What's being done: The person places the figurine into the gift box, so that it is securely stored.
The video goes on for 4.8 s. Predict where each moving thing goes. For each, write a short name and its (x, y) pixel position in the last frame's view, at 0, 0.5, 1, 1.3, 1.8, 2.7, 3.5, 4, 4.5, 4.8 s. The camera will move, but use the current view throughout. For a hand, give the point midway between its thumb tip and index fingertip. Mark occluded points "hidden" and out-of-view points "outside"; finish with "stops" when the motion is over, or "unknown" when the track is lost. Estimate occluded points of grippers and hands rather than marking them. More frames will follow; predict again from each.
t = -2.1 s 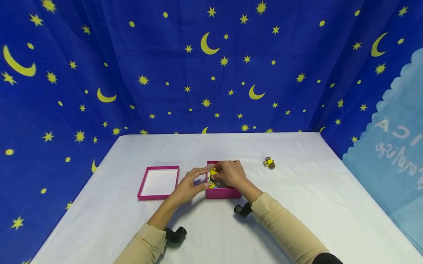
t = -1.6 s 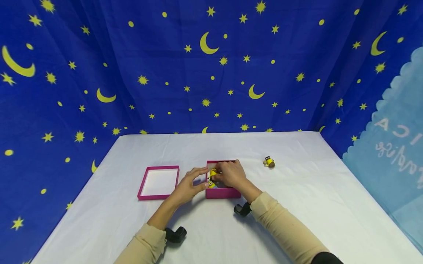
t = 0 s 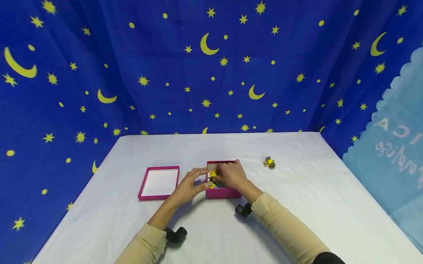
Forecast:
right hand: (212, 177) (213, 172) (219, 169) (223, 167) (238, 162) (259, 157) (266, 160) stops

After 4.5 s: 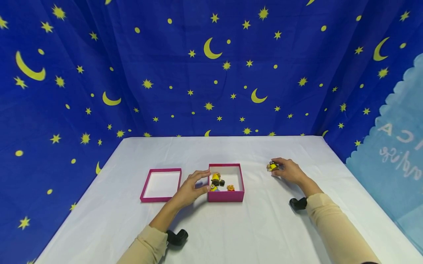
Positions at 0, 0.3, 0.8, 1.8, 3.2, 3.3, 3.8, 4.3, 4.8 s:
yellow minion figurine with black goggles: (273, 166) (272, 166) (268, 166) (253, 164) (231, 171) (231, 171) (230, 174) (229, 175) (229, 177)
right hand: (270, 166) (270, 166) (266, 165) (249, 165) (229, 171) (228, 172) (226, 174) stops

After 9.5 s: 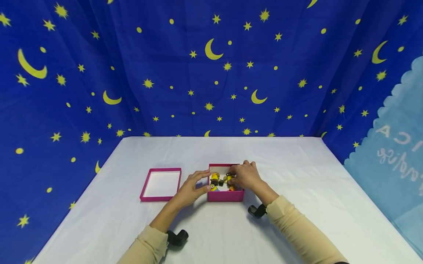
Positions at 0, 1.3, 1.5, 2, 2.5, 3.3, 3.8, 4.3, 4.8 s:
right hand: (226, 178) (228, 186) (227, 188) (229, 189) (228, 190) (228, 187) (222, 183) (214, 186) (213, 188)

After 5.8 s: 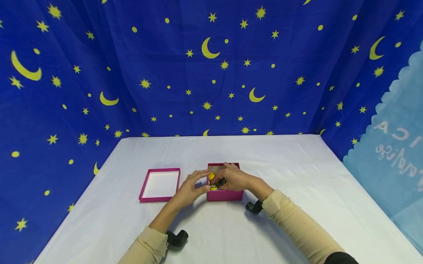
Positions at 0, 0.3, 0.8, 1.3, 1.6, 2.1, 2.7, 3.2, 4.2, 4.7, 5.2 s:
right hand: (212, 188) (211, 188) (213, 189) (213, 189) (212, 188) (216, 184) (219, 170) (208, 172) (173, 188) stops

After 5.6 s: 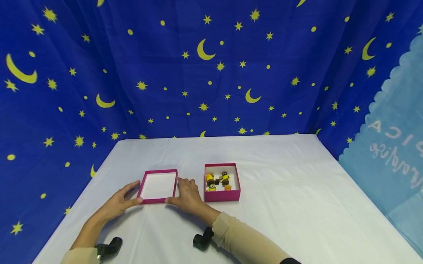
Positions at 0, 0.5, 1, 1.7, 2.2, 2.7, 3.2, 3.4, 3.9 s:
pink gift box lid with white inside: (158, 186) (157, 187) (157, 186) (158, 183) (158, 178) (167, 172) (179, 167) (184, 165) (200, 159)
left hand: (138, 191) (139, 192) (140, 193) (138, 189) (137, 184) (147, 178) (161, 174) (166, 172) (182, 166)
right hand: (169, 190) (169, 190) (169, 190) (169, 187) (171, 182) (182, 177) (194, 172) (199, 171) (214, 161)

